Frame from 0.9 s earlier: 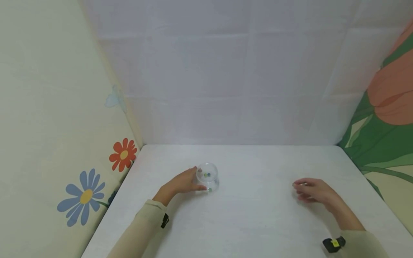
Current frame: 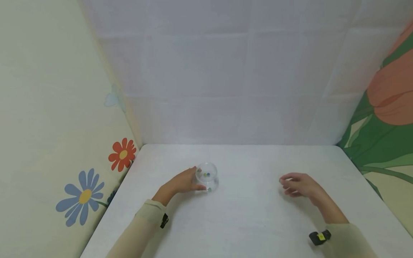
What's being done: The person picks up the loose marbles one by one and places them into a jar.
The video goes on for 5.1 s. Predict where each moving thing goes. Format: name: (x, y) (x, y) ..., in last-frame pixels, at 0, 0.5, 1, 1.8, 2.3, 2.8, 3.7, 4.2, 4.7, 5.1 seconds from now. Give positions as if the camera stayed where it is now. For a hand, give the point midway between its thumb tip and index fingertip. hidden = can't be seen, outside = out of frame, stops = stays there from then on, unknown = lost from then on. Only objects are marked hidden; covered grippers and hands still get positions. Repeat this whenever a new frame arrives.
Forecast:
yellow-green glass marble: (281, 181) (274, 179) (268, 176) (257, 173) (250, 172) (242, 172) (227, 171) (218, 169) (213, 169) (211, 169)
right hand: (273, 181) (267, 180) (260, 177) (249, 174) (243, 172) (234, 172) (219, 171) (211, 169) (206, 170) (204, 170)

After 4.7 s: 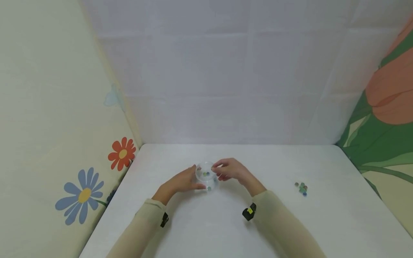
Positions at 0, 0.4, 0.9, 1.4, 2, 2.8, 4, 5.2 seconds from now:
yellow-green glass marble: (212, 168) (210, 169) (205, 175) stops
right hand: (205, 169) (204, 169) (206, 169) (222, 167) (247, 167) (282, 172) (295, 184) (288, 185)

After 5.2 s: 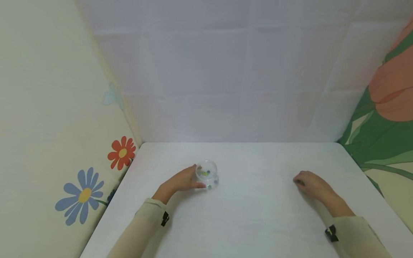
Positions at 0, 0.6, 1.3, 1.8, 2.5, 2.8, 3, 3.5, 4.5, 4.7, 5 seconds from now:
brown glass marble: (296, 181) (289, 179) (274, 178) (265, 175) (254, 171) (248, 169) (245, 168) (237, 166) (221, 164) (218, 163) (215, 164)
right hand: (289, 184) (281, 181) (266, 179) (259, 176) (247, 173) (242, 170) (238, 169) (230, 166) (214, 164) (211, 163) (207, 164)

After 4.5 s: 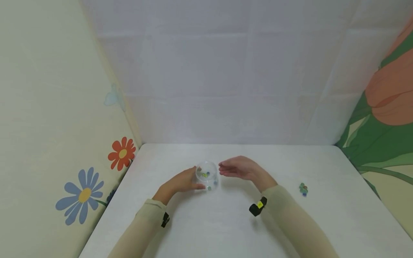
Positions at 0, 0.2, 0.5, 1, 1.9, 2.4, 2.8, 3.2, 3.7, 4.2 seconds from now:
brown glass marble: (221, 165) (218, 164) (214, 165) (211, 166) hidden hidden hidden hidden hidden hidden
right hand: (213, 165) (210, 164) (207, 165) (204, 166) (243, 169) (263, 172) (278, 174) (290, 179) (296, 182) (297, 184)

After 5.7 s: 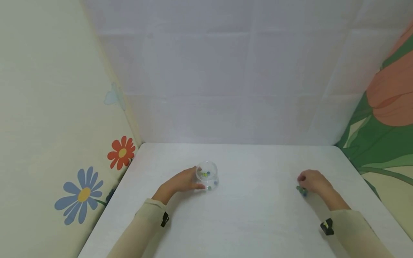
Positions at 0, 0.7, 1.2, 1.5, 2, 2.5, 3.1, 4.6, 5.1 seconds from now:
green glass marble: (299, 180) (287, 177) (279, 174) (270, 173) (257, 171) (247, 169) (234, 166) (215, 164) hidden
right hand: (294, 183) (280, 178) (271, 174) (263, 174) (250, 173) (241, 169) (227, 167) (206, 164) (211, 164)

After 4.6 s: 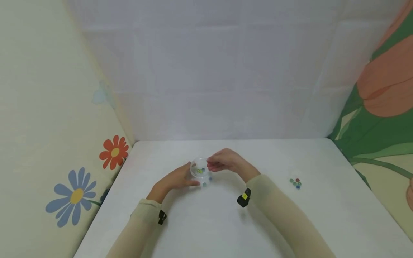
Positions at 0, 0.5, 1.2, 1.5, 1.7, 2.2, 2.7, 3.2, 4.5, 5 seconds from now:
reddish glass marble: (297, 180) (297, 180) (297, 180) (297, 180) (297, 180) (297, 180) (297, 180) (297, 180) (297, 177) (290, 174)
right hand: (200, 161) (205, 161) (214, 166) (226, 168) (234, 169) (258, 173) (280, 178) (288, 181) (290, 181) (283, 175)

